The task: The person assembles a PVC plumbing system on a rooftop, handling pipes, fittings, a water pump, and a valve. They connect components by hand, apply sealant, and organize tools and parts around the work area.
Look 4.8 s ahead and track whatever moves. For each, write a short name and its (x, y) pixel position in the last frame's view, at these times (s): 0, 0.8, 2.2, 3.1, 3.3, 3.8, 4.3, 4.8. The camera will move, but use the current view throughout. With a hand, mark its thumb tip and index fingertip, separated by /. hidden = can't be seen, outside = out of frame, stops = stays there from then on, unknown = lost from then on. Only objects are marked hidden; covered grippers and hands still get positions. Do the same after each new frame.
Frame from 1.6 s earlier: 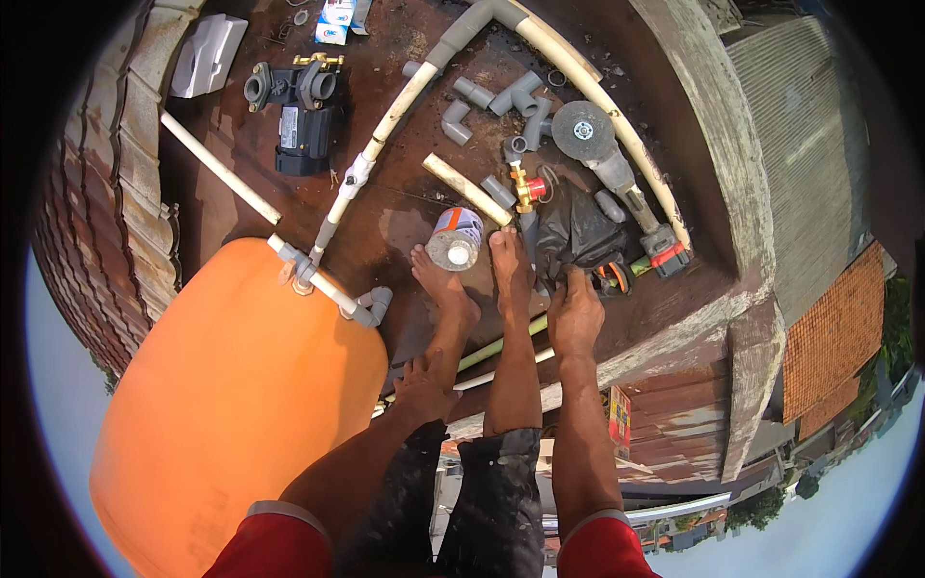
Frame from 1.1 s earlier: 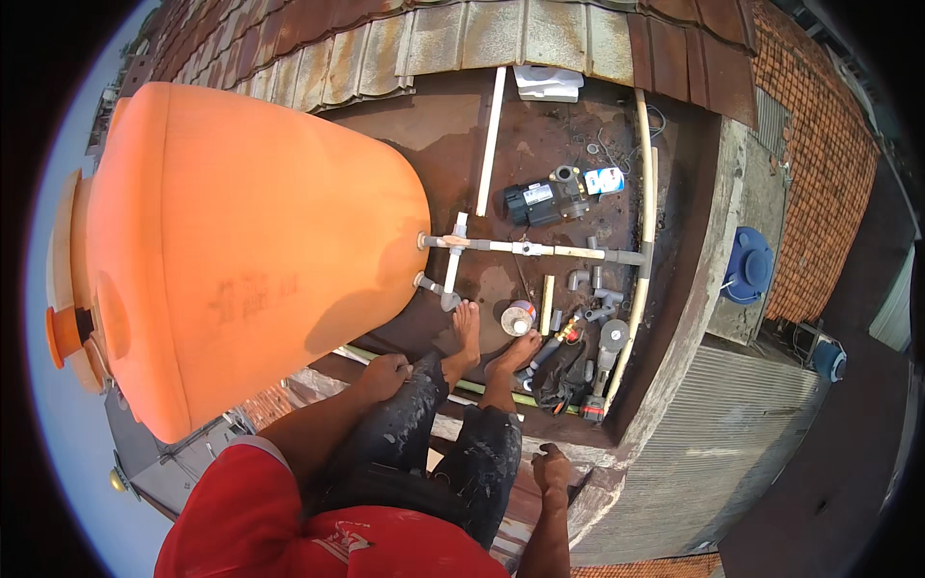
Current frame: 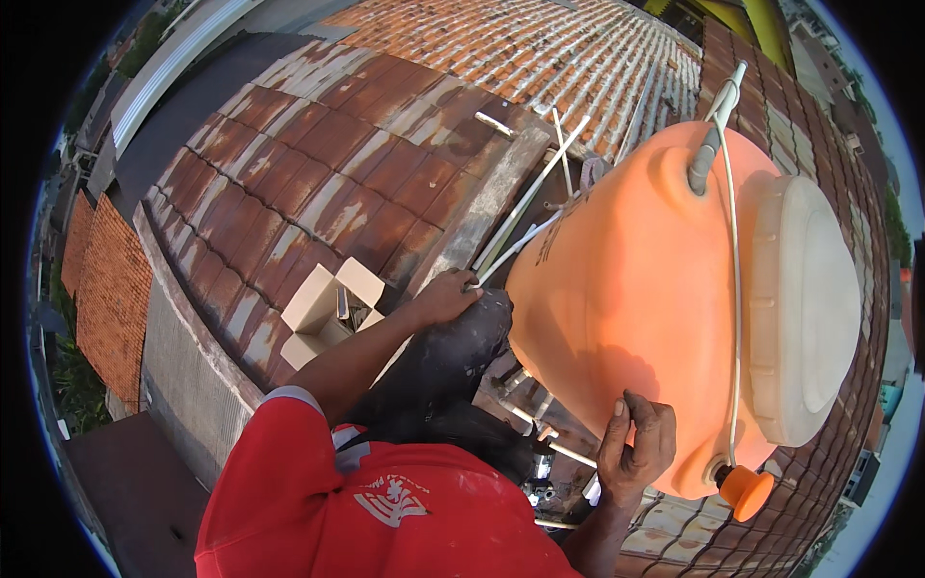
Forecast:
black plastic bag: hidden (622, 133) (648, 228) (495, 162) (473, 236) (514, 455) (485, 501) (476, 494)
left hand: (479, 296)/(472, 285) (534, 227)/(530, 222) (530, 176)/(534, 171) (472, 161)/(469, 153) (468, 219)/(467, 198) (495, 410)/(500, 403) (494, 486)/(489, 482) (487, 489)/(485, 485)
right hand: (619, 406)/(627, 395) (551, 138)/(557, 142) (657, 222)/(659, 228) (506, 168)/(510, 173) (442, 256)/(448, 256) (465, 450)/(468, 447) (454, 485)/(457, 487) (475, 477)/(479, 477)

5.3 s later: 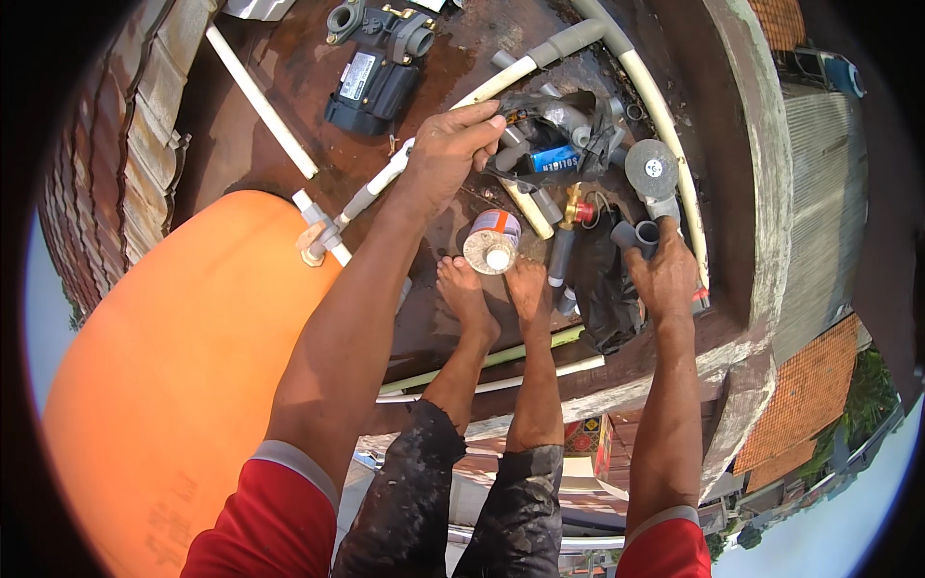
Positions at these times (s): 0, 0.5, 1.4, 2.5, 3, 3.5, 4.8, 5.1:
black plastic bag: (556, 133) (577, 88) (589, 132) (565, 118) (571, 136) (573, 107) (567, 137) (570, 133)
gray PVC tee fitting: hidden hidden hidden (604, 160) (609, 235) hidden (625, 225) (625, 225)
gray PVC tee fitting: (636, 237) (630, 225) (619, 203) stops
white faucet in plastic packaging: hidden hidden (695, 244) (650, 265) stops
small blue Soligen box: (552, 159) (552, 159) (552, 159) (552, 159) (552, 159) hidden (702, 246) hidden
small gray PVC elbow: hidden hidden hidden hidden hidden hidden (722, 215) (702, 205)
left hand: (500, 121)/(506, 114) (529, 117)/(526, 100) (543, 117)/(542, 90) (527, 126)/(527, 90) (519, 146)/(518, 109) (513, 138)/(508, 103) (500, 122)/(494, 92) (489, 177)/(486, 164)
right hand: (636, 250)/(657, 229) (553, 122)/(554, 114) (709, 259)/(714, 250) (608, 182)/(609, 161) (616, 243)/(619, 239) (548, 148)/(539, 137) (718, 224)/(727, 215) (710, 210)/(712, 208)

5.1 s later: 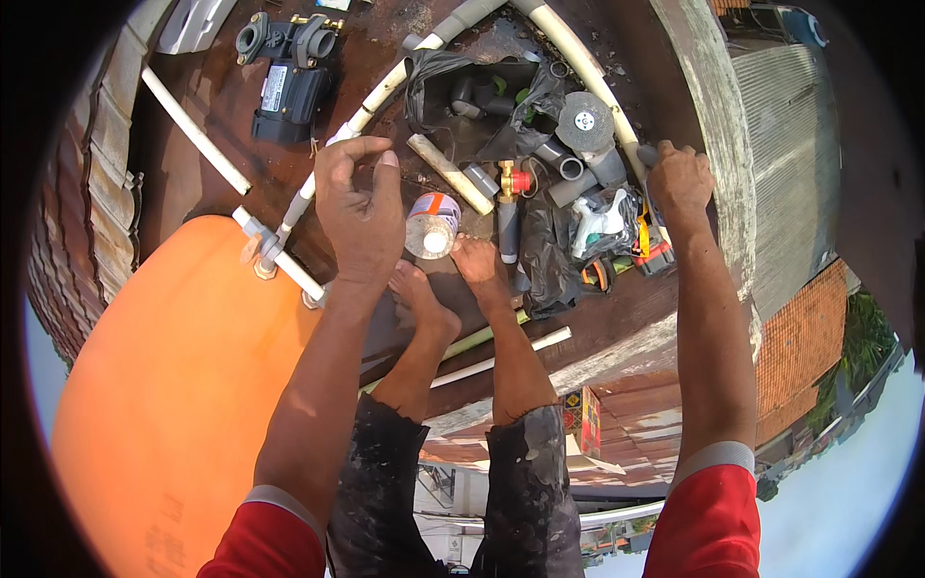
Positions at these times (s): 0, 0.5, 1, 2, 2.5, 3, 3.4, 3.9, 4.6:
gray PVC tee fitting: (572, 189) (578, 184) (514, 219) (499, 152) (281, 255) (284, 248) (285, 242) (283, 252) (176, 277)
short stained cream PVC pipe: (451, 173) (451, 173) (451, 173) (451, 173) (435, 143) (370, 246) (376, 270) (386, 283) (418, 277)
small gray PVC elbow: (649, 155) (651, 166) (637, 140) (637, 140) (637, 140) (637, 140) (637, 140) hidden hidden
left hand: (397, 159)/(392, 147) (572, 200)/(550, 177) (514, 238)/(492, 228) (481, 149)/(485, 133) (244, 237)/(286, 214) (257, 235)/(289, 211) (277, 242)/(277, 213) (267, 257)/(278, 224) (163, 275)/(190, 233)
right hand: (661, 161)/(664, 158) (667, 177)/(672, 181) (638, 163)/(640, 159) (525, 184)/(519, 169) (443, 163)/(458, 144) (408, 267)/(395, 226) (423, 289)/(407, 242) (418, 309)/(418, 256) (458, 315)/(486, 285)

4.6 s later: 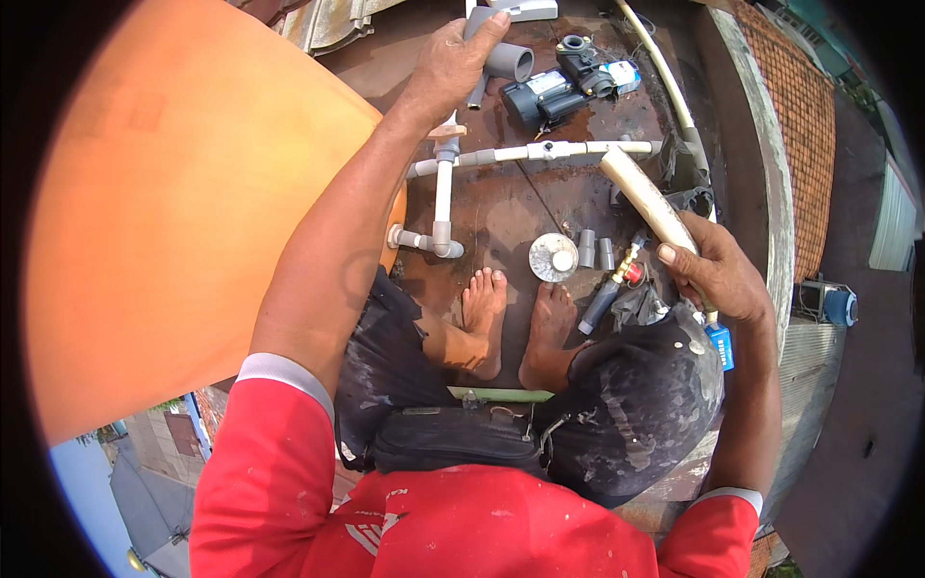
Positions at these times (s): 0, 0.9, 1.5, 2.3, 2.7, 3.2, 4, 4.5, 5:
gray PVC tee fitting: (494, 46) (376, 64) (367, 83) (369, 92) (370, 90) (369, 82) (392, 79) (431, 74) (460, 90)
short stained cream PVC pipe: (650, 205) (539, 129) (487, 128) hidden hidden hidden (528, 146) (464, 156) (482, 190)
long white PVC pipe: (474, 90) (474, 90) (474, 90) (472, 53) (476, 63) (479, 93) (471, 29) stops
left hand: (523, 31)/(509, 55) (362, 24)/(383, 33) (351, 49)/(365, 53) (359, 58)/(372, 65) (363, 56)/(372, 66) (362, 50)/(373, 56) (393, 38)/(393, 44) (453, 62)/(439, 59) (482, 88)/(464, 79)
right hand: (661, 244)/(669, 252) (559, 156)/(586, 163) (486, 149)/(497, 155) (481, 74)/(476, 84) (480, 87)/(478, 96) (481, 158)/(484, 167) (540, 186)/(562, 177) (503, 195)/(546, 195) (507, 228)/(537, 228)

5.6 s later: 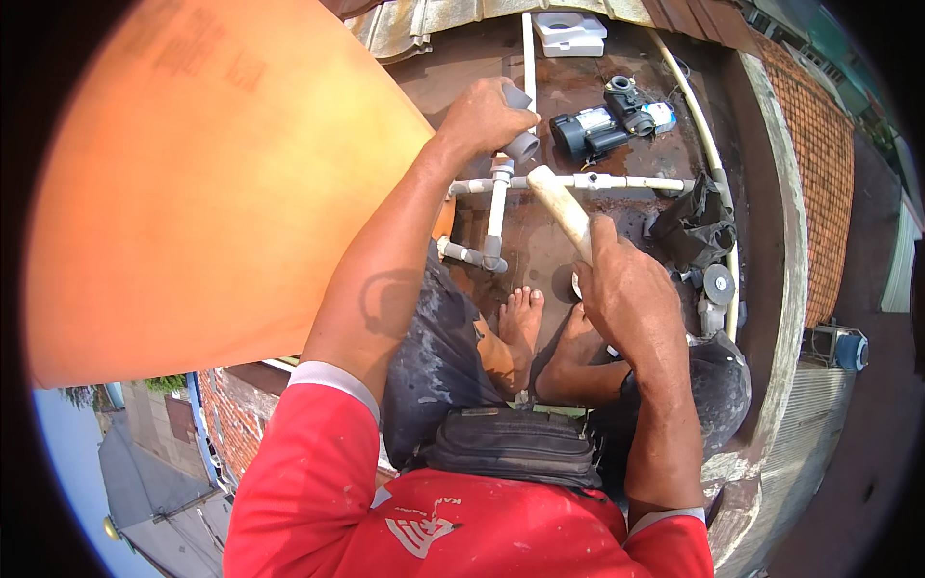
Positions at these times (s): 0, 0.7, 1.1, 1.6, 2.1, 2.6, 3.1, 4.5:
gray PVC tee fitting: (517, 121) (481, 115) (512, 132) (548, 141) (580, 171) (571, 179) (564, 192) (558, 199)
short stained cream PVC pipe: (564, 212) (627, 225) (628, 255) (628, 264) (627, 274) stops
left hand: (537, 116)/(515, 110) (468, 44)/(500, 91) (509, 64)/(525, 95) (523, 81)/(538, 101) (566, 133)/(569, 160) (557, 147)/(557, 159) (567, 147)/(560, 161) (574, 152)/(558, 161)
right hand: (575, 259)/(600, 245) (622, 246)/(639, 244) (617, 264)/(639, 269) (556, 163)/(544, 148) (566, 179)/(561, 187) (565, 203)/(592, 195) (547, 221)/(573, 209) (520, 221)/(540, 217)

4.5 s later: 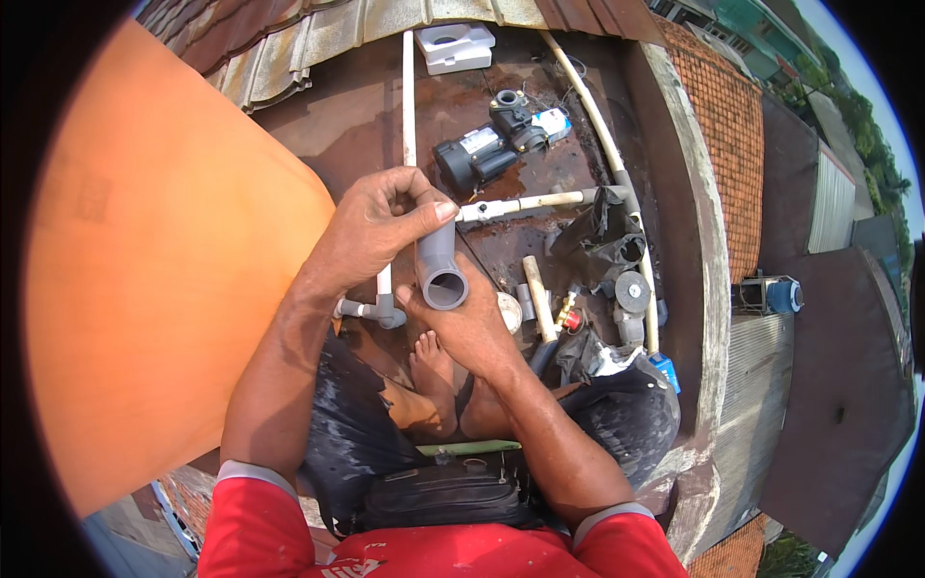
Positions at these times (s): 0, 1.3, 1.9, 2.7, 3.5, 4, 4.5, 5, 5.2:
black plastic bag: (598, 238) (598, 238) (598, 238) (598, 238) (585, 274) (567, 280) (623, 308) (712, 392) (715, 418)
gray PVC tee fitting: (439, 260) (386, 296) (391, 288) (412, 304) hidden hidden hidden hidden hidden
left hand: (449, 208)/(434, 218) (368, 151)/(372, 180) (377, 151)/(375, 188) (487, 211)/(485, 178) (584, 316)/(585, 308) (598, 324)/(589, 318) (598, 320)/(599, 306) (455, 302)/(448, 308) (416, 310)/(408, 316)
right hand: (403, 291)/(425, 278) (367, 333)/(388, 311) (371, 325)/(393, 306) (433, 351)/(455, 313) (599, 371)/(605, 370) (595, 357)/(600, 349) (644, 329)/(649, 311) (737, 405)/(743, 388) (740, 421)/(744, 404)

